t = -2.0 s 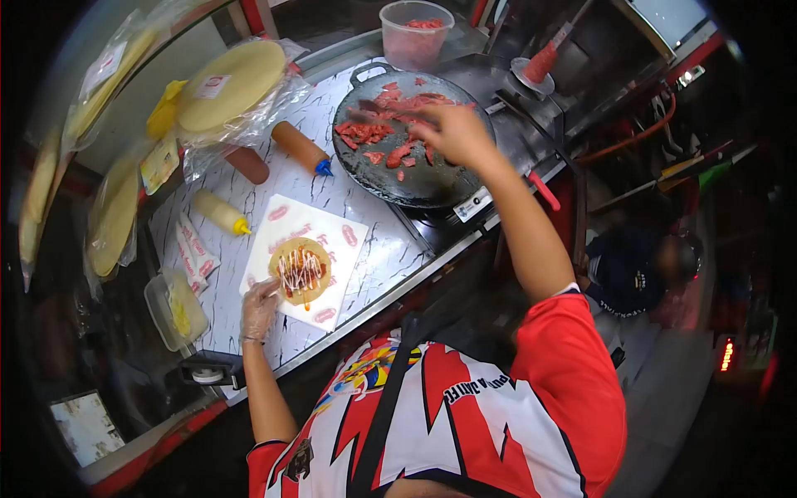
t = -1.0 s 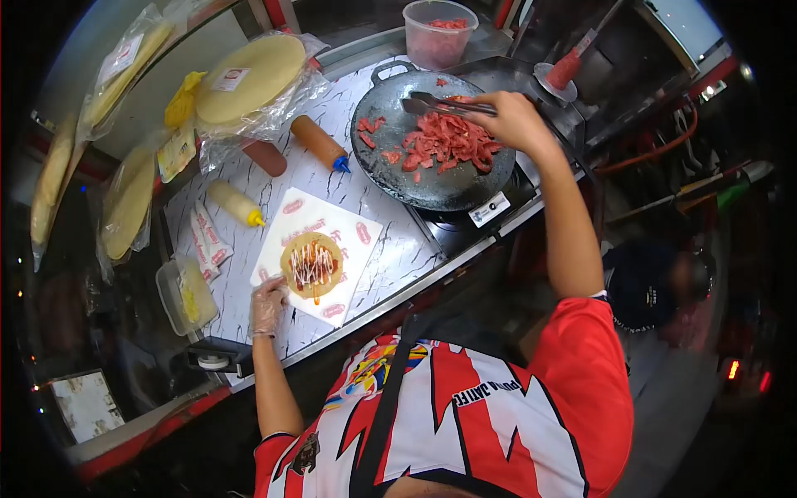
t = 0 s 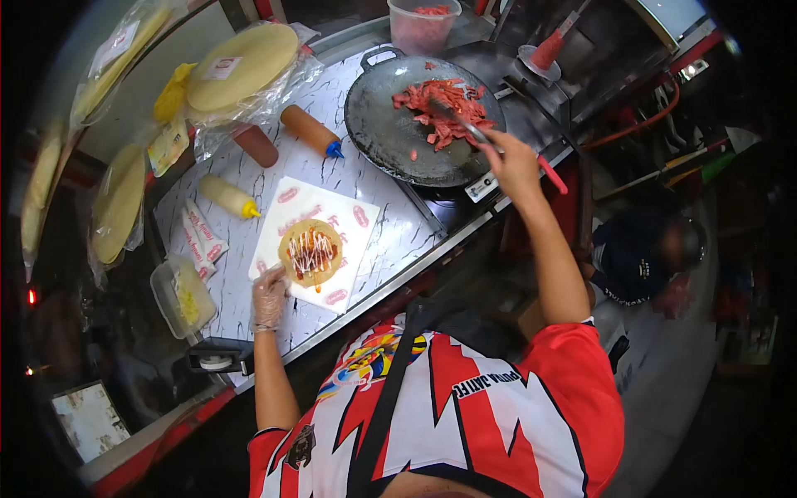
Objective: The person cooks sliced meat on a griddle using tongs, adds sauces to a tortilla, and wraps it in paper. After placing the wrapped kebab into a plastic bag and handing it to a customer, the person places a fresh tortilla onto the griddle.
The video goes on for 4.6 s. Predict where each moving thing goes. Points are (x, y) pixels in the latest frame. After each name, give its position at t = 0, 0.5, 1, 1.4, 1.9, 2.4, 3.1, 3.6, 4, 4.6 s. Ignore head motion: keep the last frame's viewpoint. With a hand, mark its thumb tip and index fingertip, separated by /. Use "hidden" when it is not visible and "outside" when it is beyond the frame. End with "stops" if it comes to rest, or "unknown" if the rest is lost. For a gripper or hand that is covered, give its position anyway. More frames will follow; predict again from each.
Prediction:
metal tongs: (466, 124) (477, 135) (479, 104) (454, 125) (463, 137) (483, 105) (474, 105) (459, 144) (475, 100) (541, 101)
pile of sliced red meat: (446, 111) (447, 109) (441, 109) (444, 108) (444, 107) (438, 108) (425, 112) (428, 106) (426, 112) (430, 113)
right hand: (482, 144)/(483, 131) (497, 154)/(496, 136) (494, 116)/(495, 99) (475, 146)/(473, 131) (483, 155)/(485, 135) (498, 124)/(500, 110) (489, 124)/(489, 112) (480, 159)/(477, 142) (497, 113)/(494, 98) (556, 120)/(557, 110)

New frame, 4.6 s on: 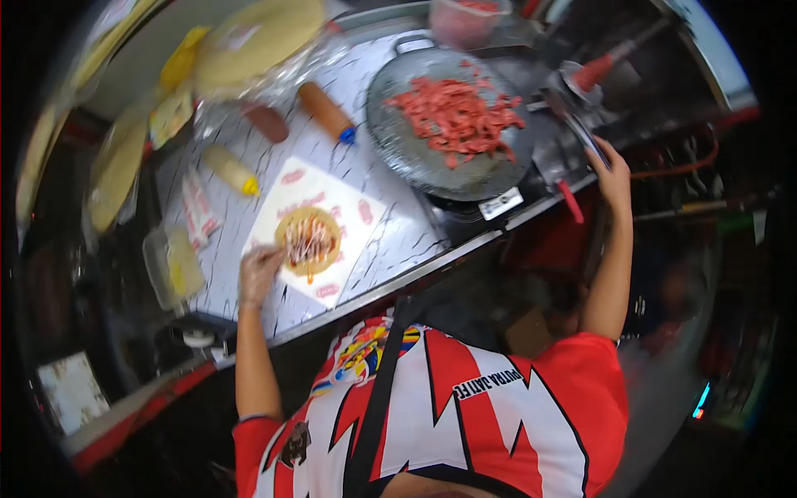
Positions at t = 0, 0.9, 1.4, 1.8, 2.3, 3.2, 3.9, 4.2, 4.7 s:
metal tongs: (579, 128) (555, 159) stops
small tortilla with filling and sauces: (308, 240) (308, 233) (315, 235) (317, 240) (323, 263) hidden hidden hidden hidden
left hand: (280, 255)/(280, 252) (291, 259)/(299, 244) (300, 238)/(296, 229) (303, 252)/(302, 243) (302, 286)/(309, 270) (314, 263)/(311, 250) (281, 204)/(269, 193) (245, 207)/(238, 201) (266, 245)/(269, 248)
right hand: (589, 150)/(592, 140) (308, 180)/(320, 160) (291, 212)/(293, 201) (327, 298)/(317, 285) (333, 299)/(328, 293) (321, 236)/(324, 229) (316, 246)/(313, 237) (314, 239)/(308, 227) (307, 240)/(295, 228)

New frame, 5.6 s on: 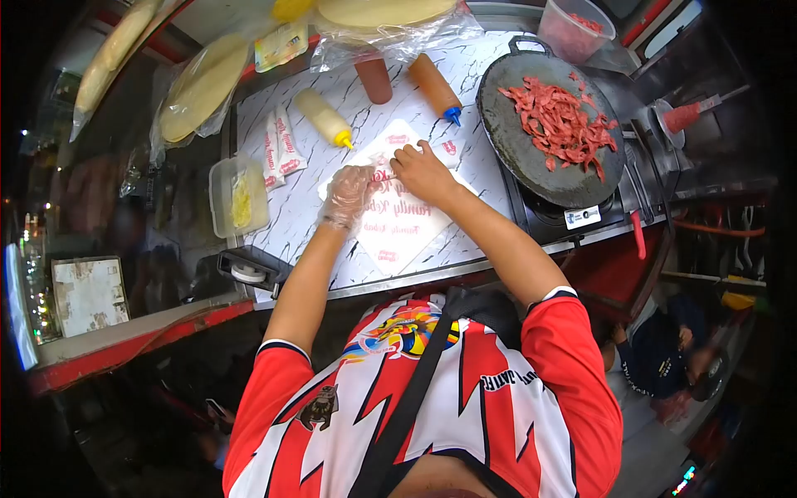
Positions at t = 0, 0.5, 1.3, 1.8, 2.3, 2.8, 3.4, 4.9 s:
metal tongs: (636, 188) (636, 188) (636, 188) (640, 189) (615, 144) (607, 129) (619, 185) (614, 120)
white wrapping paper with red print: (390, 169) (398, 156) (403, 199) (386, 186) stops
left hand: (376, 185)/(372, 172) (387, 161)/(387, 151) (411, 210)/(410, 212) (402, 205)/(405, 211) (396, 200)/(406, 207) (395, 198)/(403, 205) (394, 203)/(402, 211) (396, 203)/(404, 211)
right hand: (402, 173)/(400, 168) (423, 223)/(412, 200) (399, 197)/(418, 183) (638, 200)/(648, 192) (630, 166)/(631, 149) (627, 150)/(627, 138) (638, 211)/(640, 196) (629, 142)/(636, 130)

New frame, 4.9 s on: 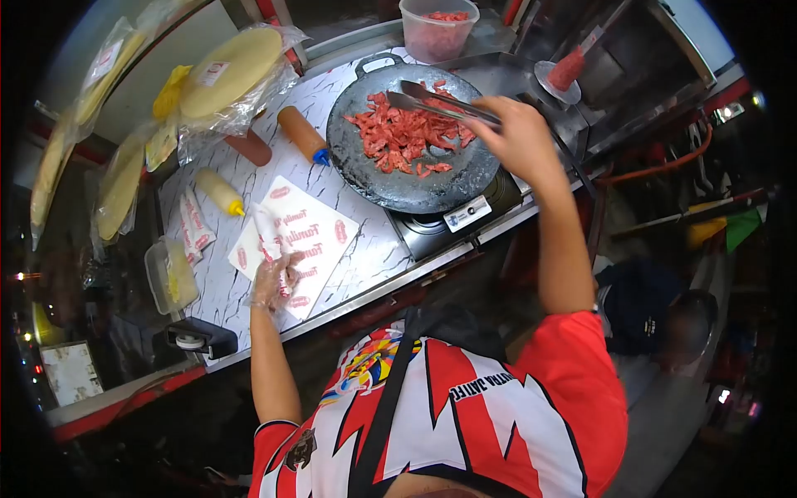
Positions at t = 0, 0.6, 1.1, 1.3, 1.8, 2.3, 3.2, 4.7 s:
metal tongs: (446, 106) (410, 113) (465, 165) (454, 164) (492, 127) (469, 124) (486, 124) (459, 112)
pile of sliced red meat: (407, 129) (419, 133) (436, 129) (438, 121) (438, 121) (428, 133) (429, 133) (413, 127)
right hand: (467, 122)/(479, 104) (424, 127)/(433, 113) (488, 195)/(495, 179) (476, 189)/(483, 176) (514, 149)/(519, 136) (495, 132)/(501, 117) (498, 144)/(510, 134) (482, 131)/(487, 117)

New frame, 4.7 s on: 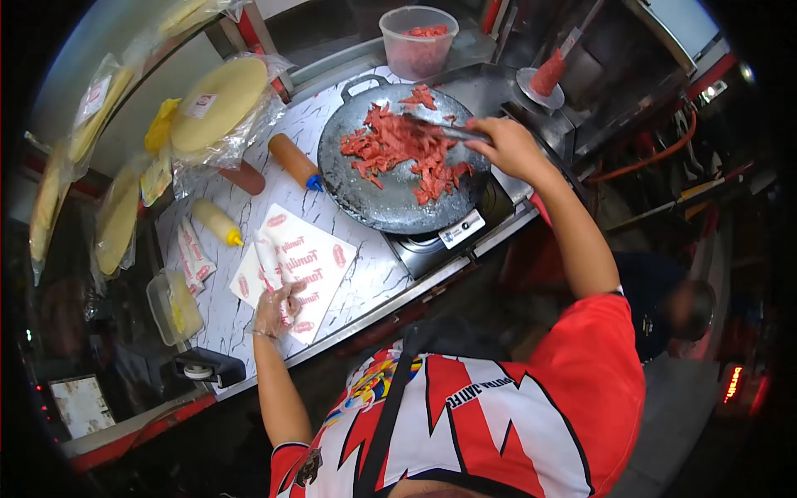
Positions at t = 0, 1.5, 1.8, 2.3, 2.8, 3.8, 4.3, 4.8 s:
metal tongs: (446, 129) (455, 159) (457, 145) (430, 197) (460, 139) (423, 120) (410, 102) (374, 138)
right hand: (469, 147)/(473, 132) (476, 176)/(485, 164) (482, 161)/(488, 148) (451, 212)/(453, 194) (478, 155)/(483, 139) (448, 127)/(454, 113) (431, 110)/(436, 94) (396, 152)/(398, 132)

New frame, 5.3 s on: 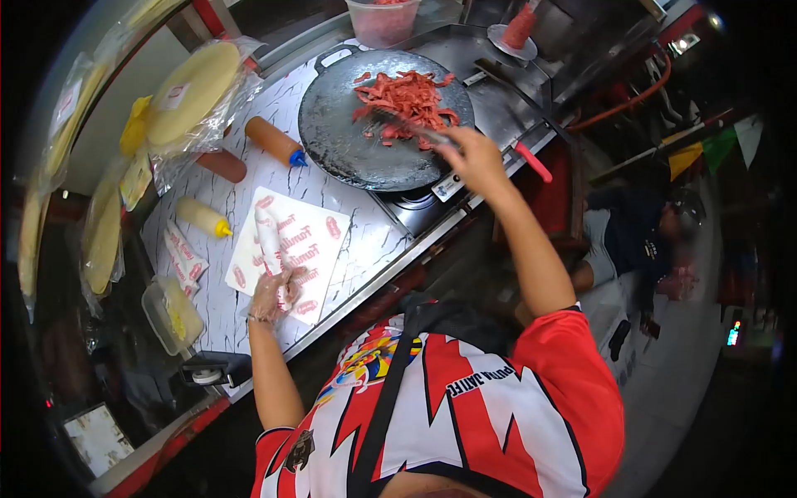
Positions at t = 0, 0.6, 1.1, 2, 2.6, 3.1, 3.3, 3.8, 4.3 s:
metal tongs: (417, 129) (451, 96) (434, 100) (441, 131) (388, 126) (464, 55) (484, 74) (472, 89) (426, 81)
pile of sliced red meat: (406, 103) (392, 104) (384, 115) (392, 102) (398, 96) (402, 101) (402, 101) (402, 101) (391, 113)
right hand: (440, 147)/(442, 134) (469, 114)/(472, 101) (459, 109)/(459, 96) (471, 147)/(471, 133) (412, 136)/(410, 122) (480, 65)/(485, 56) (502, 92)/(507, 82) (489, 111)/(488, 95) (452, 95)/(445, 80)

